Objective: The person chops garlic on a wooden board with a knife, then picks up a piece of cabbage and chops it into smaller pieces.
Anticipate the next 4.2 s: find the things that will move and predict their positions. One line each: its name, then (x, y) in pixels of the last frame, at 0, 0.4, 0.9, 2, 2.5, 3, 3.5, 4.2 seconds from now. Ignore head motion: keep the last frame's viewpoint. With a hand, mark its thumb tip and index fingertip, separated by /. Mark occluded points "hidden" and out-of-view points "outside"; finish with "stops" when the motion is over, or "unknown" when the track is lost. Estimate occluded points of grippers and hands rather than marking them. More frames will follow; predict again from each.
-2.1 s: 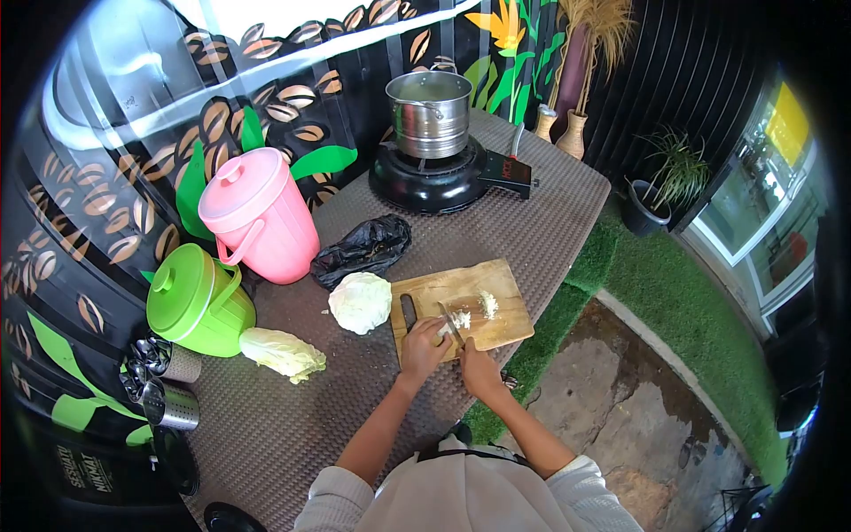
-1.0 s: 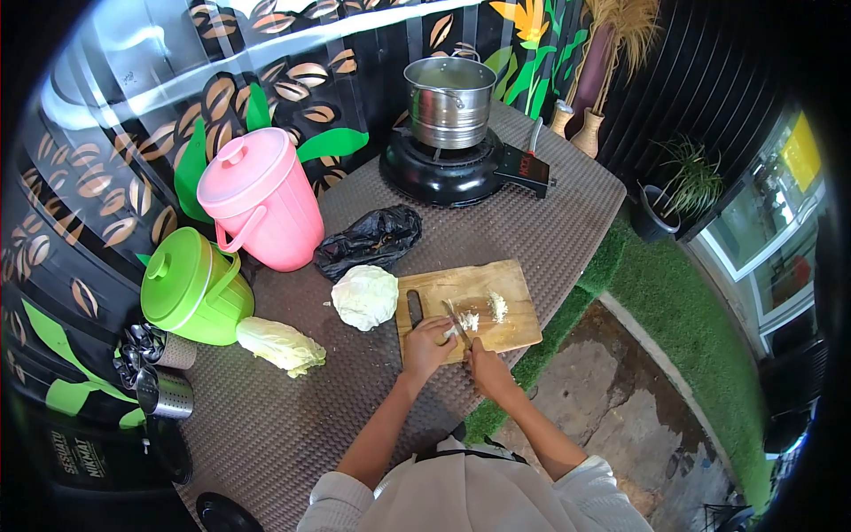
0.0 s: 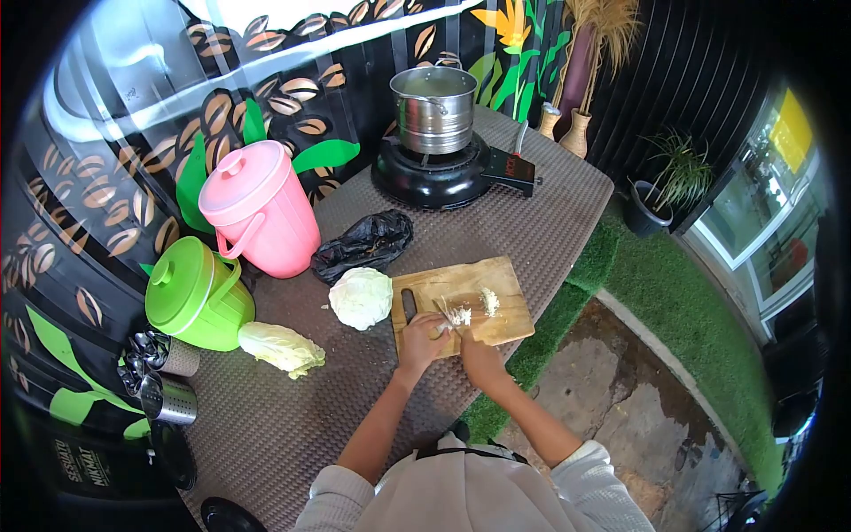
right hand: (468, 348)/(470, 341) (472, 343)/(474, 332) (460, 340)/(467, 337) (457, 342)/(463, 336) (460, 337)/(466, 332) stops

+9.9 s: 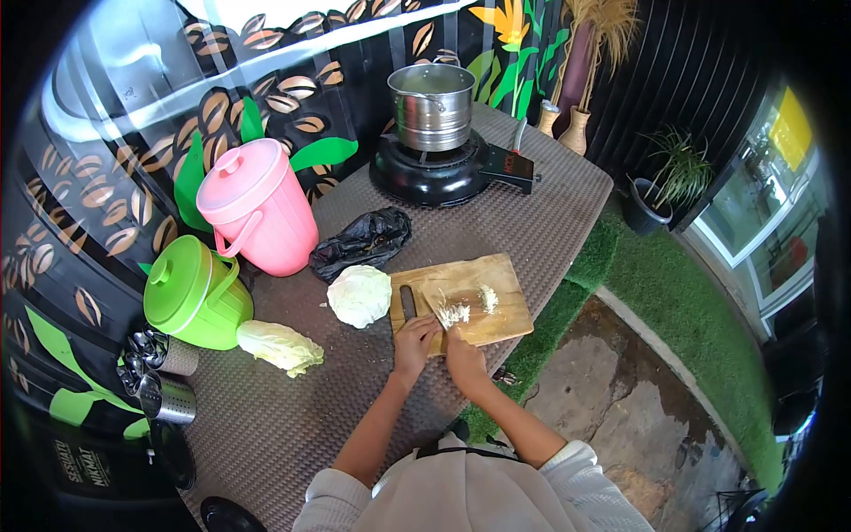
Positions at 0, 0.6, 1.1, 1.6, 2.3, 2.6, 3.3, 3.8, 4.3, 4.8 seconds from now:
small kitchen knife: (437, 317) (438, 315) (439, 317) (439, 317) (444, 321) (444, 323) (454, 314) (451, 323) (454, 313) (450, 303)
right hand: (455, 345)/(458, 338) (448, 342)/(456, 337) (448, 346)/(457, 344) (450, 343)/(458, 340) (452, 346)/(460, 345) (449, 348)/(459, 349) (459, 342)/(470, 340) (455, 346)/(464, 344) (462, 344)/(470, 340) (463, 327)/(469, 322)

